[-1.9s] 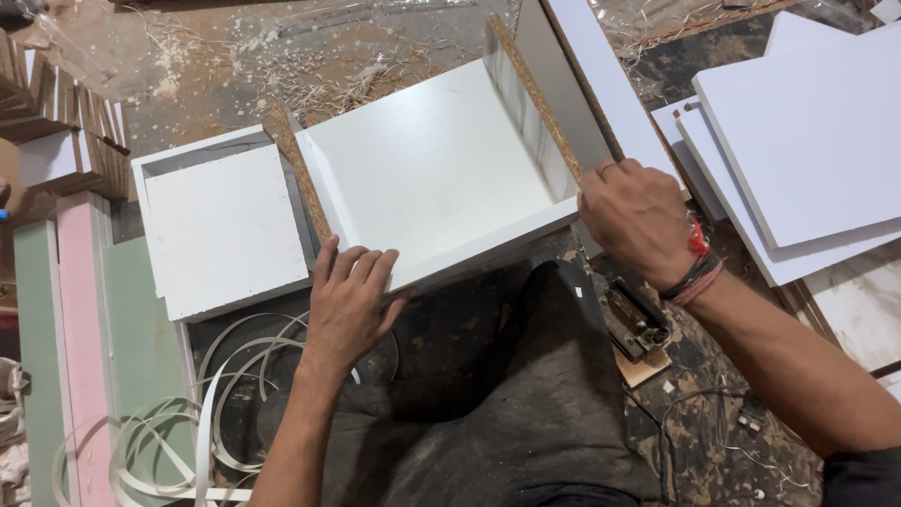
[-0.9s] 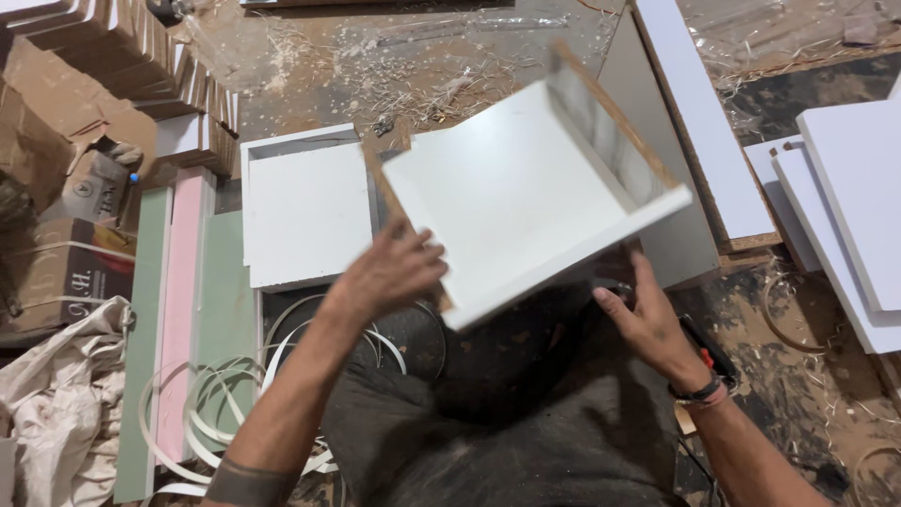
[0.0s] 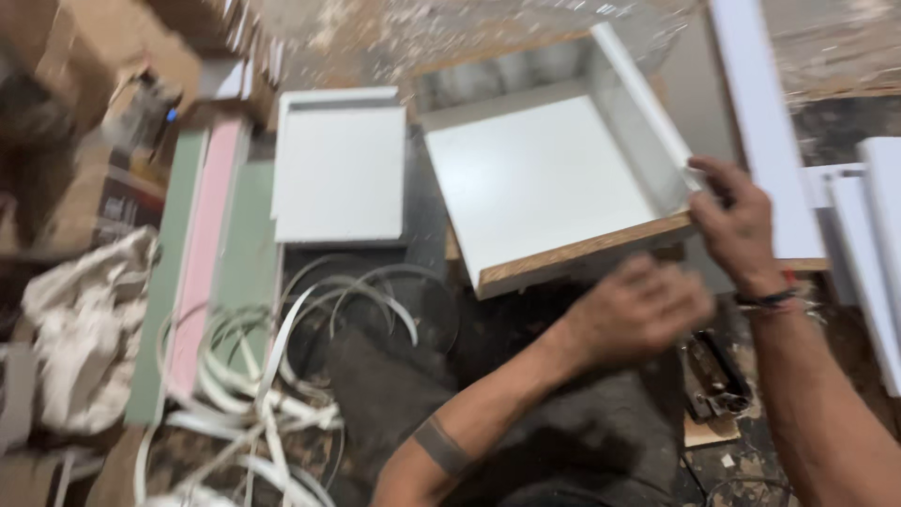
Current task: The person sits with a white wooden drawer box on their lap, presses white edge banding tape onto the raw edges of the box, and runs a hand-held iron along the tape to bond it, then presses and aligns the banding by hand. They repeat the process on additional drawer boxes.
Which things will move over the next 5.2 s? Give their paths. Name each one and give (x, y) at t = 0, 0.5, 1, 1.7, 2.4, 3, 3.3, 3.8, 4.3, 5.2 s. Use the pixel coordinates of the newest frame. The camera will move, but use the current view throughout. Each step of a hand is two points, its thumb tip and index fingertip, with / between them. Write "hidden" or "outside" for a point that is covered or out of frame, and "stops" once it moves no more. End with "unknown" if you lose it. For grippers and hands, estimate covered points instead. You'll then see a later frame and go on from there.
white edge banding tape: (331, 289) (331, 289) (320, 296) (366, 271) (375, 267) (424, 320) (447, 326) (535, 307) (522, 276) (522, 274)
left hand: (683, 309)/(701, 296) (420, 310)/(424, 303) (374, 275)/(375, 270) (425, 311)/(408, 298) (401, 278)/(399, 281) (448, 328)/(440, 319) (462, 328)/(446, 314) (545, 336)/(538, 292) (485, 298)/(483, 274) (633, 248)/(639, 234)
right hand: (695, 197)/(697, 160) (699, 217)/(695, 212) (684, 286)/(688, 272) (654, 334)/(650, 333) (637, 340)/(630, 334) (502, 329)/(513, 270) (582, 281)/(588, 264) (624, 276)/(615, 262) (701, 211)/(710, 194) (758, 243)/(756, 237)

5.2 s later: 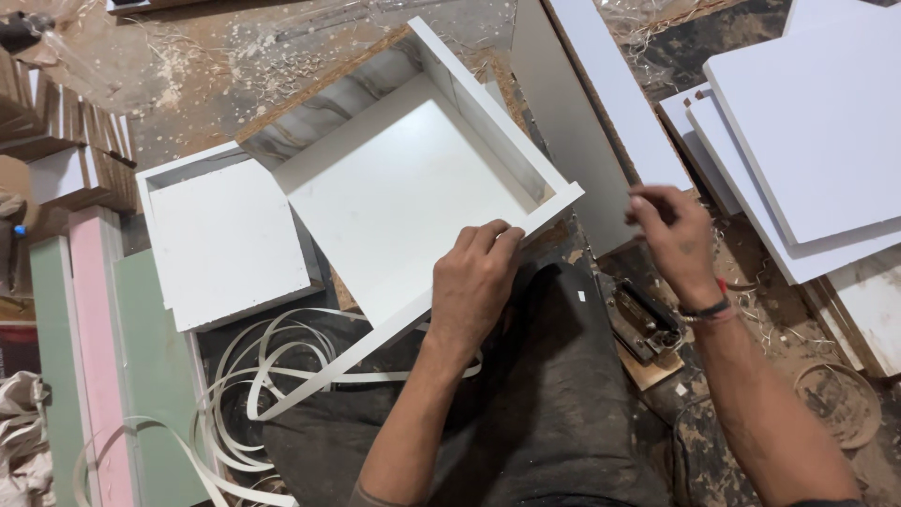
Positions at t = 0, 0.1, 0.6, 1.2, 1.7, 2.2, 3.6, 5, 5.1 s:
white wooden drawer box: (411, 180) (411, 175) (402, 184) (402, 188) (384, 194) (372, 199) (359, 216) stops
metal iron with black handle: (648, 321) (648, 321) (637, 331) (692, 225) (587, 193) (468, 264) (391, 327) (376, 341) (375, 337)
white edge banding tape: (394, 327) (391, 325) (387, 328) (386, 325) (381, 333) (336, 370) (308, 395) (296, 430) (296, 430)
left hand: (514, 247)/(515, 232) (514, 244)/(515, 231) (517, 238)/(513, 233) (519, 242)/(512, 237) (521, 242)/(510, 240) (427, 312)/(420, 309) (360, 353)/(355, 341) (346, 391)/(310, 366) (365, 376)/(326, 347)
right hand: (633, 199)/(631, 191) (650, 222)/(648, 222) (599, 291)/(623, 296) (712, 177)/(706, 167) (564, 140)/(580, 118) (446, 223)/(458, 189) (363, 282)/(385, 253) (351, 291)/(358, 254) (353, 293)/(360, 256)

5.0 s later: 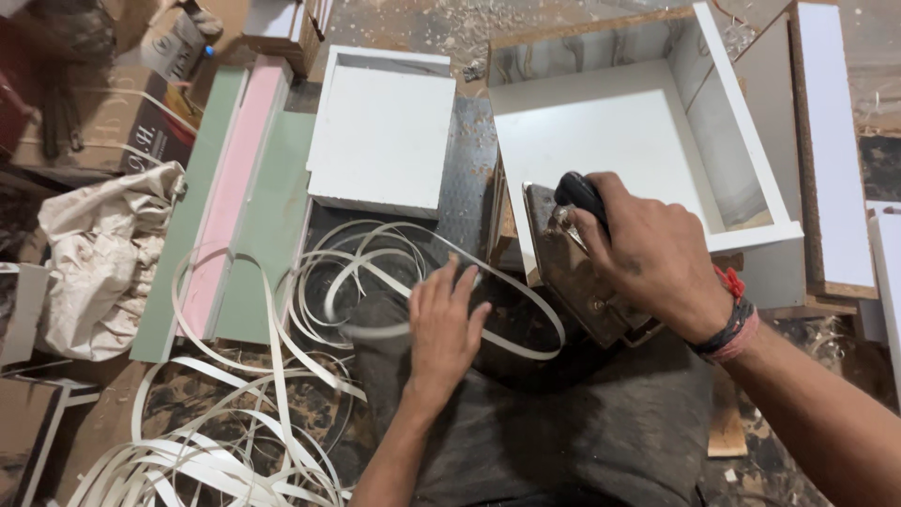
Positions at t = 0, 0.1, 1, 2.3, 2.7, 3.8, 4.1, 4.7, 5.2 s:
white wooden drawer box: (626, 148) (626, 148) (619, 149) (690, 140) (695, 139) (640, 140) (643, 134) (652, 141) (660, 149)
metal iron with black handle: (584, 263) (585, 261) (724, 242) (777, 398) (754, 399) (747, 399) stops
left hand: (484, 303)/(470, 266) (506, 300)/(490, 257) (543, 287)/(542, 260) (538, 277)/(534, 252) (534, 278)/(530, 257) (525, 284)/(530, 263) (545, 280)/(545, 263) (534, 285)/(535, 266) (540, 280)/(538, 259)
right hand: (575, 212)/(592, 184) (577, 215)/(590, 187) (714, 187)/(712, 155) (765, 363)/(767, 342) (735, 350)/(738, 329) (531, 293)/(508, 225) (678, 282)/(664, 195) (650, 235)/(641, 190) (821, 210)/(781, 207)

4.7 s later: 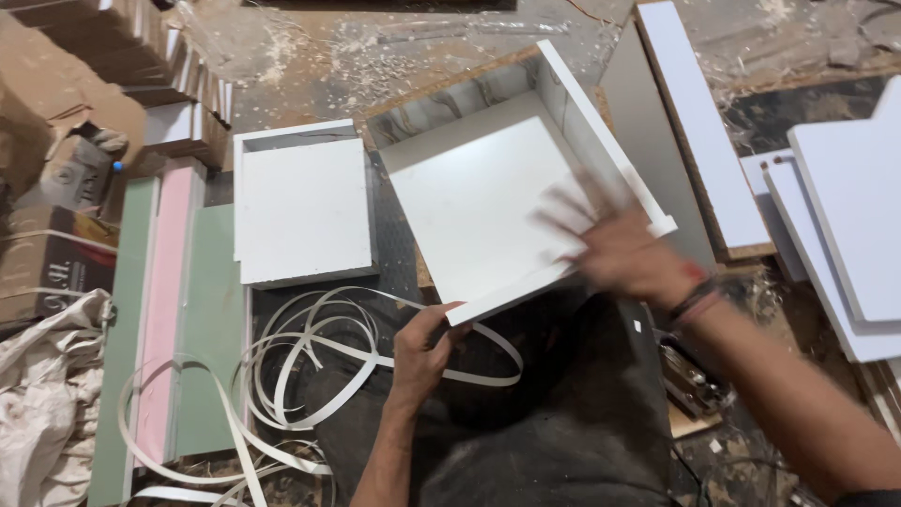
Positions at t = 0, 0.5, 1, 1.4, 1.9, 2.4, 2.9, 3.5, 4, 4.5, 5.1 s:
white wooden drawer box: (510, 183) (511, 187) (511, 185) (507, 185) (506, 187) (505, 186) (499, 186) (513, 188) (517, 184) (495, 239) (541, 254)
left hand: (462, 329)/(460, 309) (465, 323)/(459, 303) (467, 324)/(461, 303) (468, 324)/(462, 304) (466, 325)/(461, 305) (468, 325)/(462, 305) (469, 323)/(462, 304) (457, 338)/(450, 293) (416, 108)/(403, 62) (356, 251)/(344, 242) (437, 331)/(459, 315)
right hand: (552, 255)/(536, 214) (690, 195)/(663, 197) (677, 221)/(687, 221) (675, 230)/(687, 243) (686, 221)/(674, 222) (668, 236)/(662, 240) (611, 182)/(621, 126) (375, 381)/(359, 333) (548, 362)/(557, 378) (600, 351)/(590, 326) (670, 240)/(712, 219)

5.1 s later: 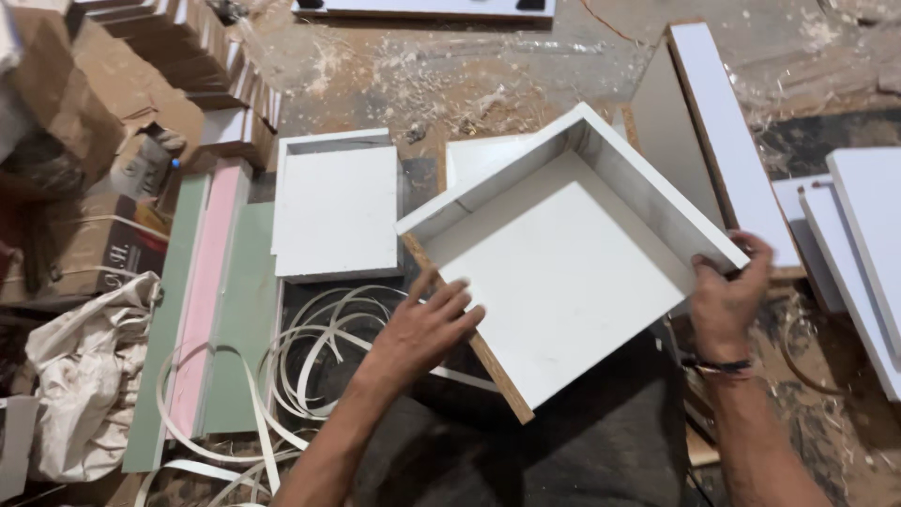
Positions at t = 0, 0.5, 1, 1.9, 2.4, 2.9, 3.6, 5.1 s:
white wooden drawer box: (560, 261) (518, 198) (525, 191) (531, 197) (531, 197) (531, 197) (528, 190) (516, 187)
metal iron with black handle: (700, 408) (700, 408) (700, 408) (700, 408) (700, 408) (700, 408) (700, 408) (727, 218)
white edge banding tape: (317, 366) (317, 366) (317, 366) (317, 393) (497, 361) (551, 281) (545, 291) (507, 304)
left hand: (455, 328)/(477, 314) (554, 279)/(556, 279) (610, 258)/(609, 251) (390, 364)/(377, 354) (494, 397)/(500, 372) (503, 321)/(500, 296) (620, 258)/(636, 240) (633, 255)/(626, 253)
right hand: (694, 256)/(738, 237) (680, 182)/(708, 145) (699, 264)/(698, 266) (621, 339)/(619, 341) (553, 377)/(551, 350) (686, 234)/(682, 214) (681, 233)/(677, 211) (743, 165)/(743, 163)

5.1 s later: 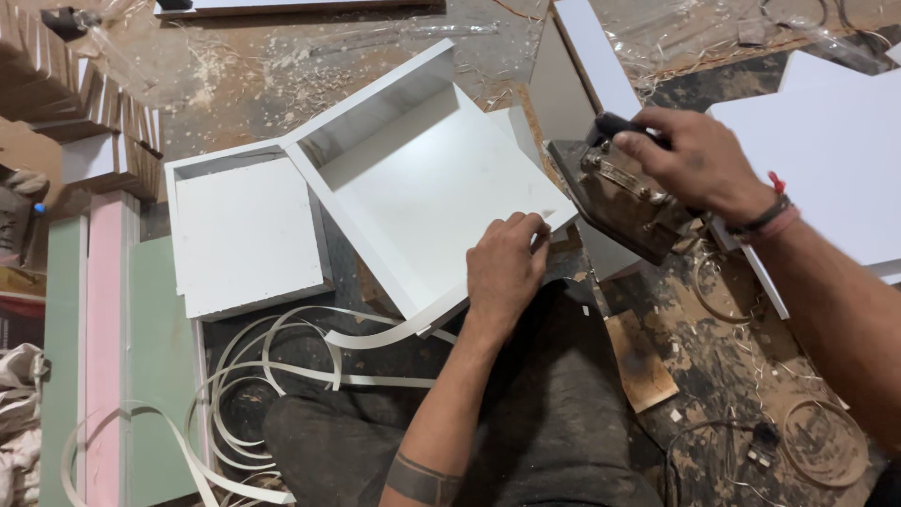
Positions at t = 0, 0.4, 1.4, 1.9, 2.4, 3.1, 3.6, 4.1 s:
metal iron with black handle: (622, 190) (576, 208) (436, 319) (439, 317) (429, 323) stops
white edge banding tape: (422, 317) (400, 325) (282, 401) (278, 400) (292, 382) (273, 417) (237, 462) (237, 462)
left hand: (547, 237)/(540, 235) (526, 253)/(518, 254) (423, 341)/(413, 334) (425, 336)/(407, 323) (417, 329)/(416, 329) (413, 342)/(409, 334) (425, 357)/(384, 323) (435, 338)/(378, 308)
right hand: (629, 135)/(630, 133) (568, 154)/(586, 151) (435, 265)/(455, 254) (438, 262)/(458, 243) (436, 275)/(450, 253) stops

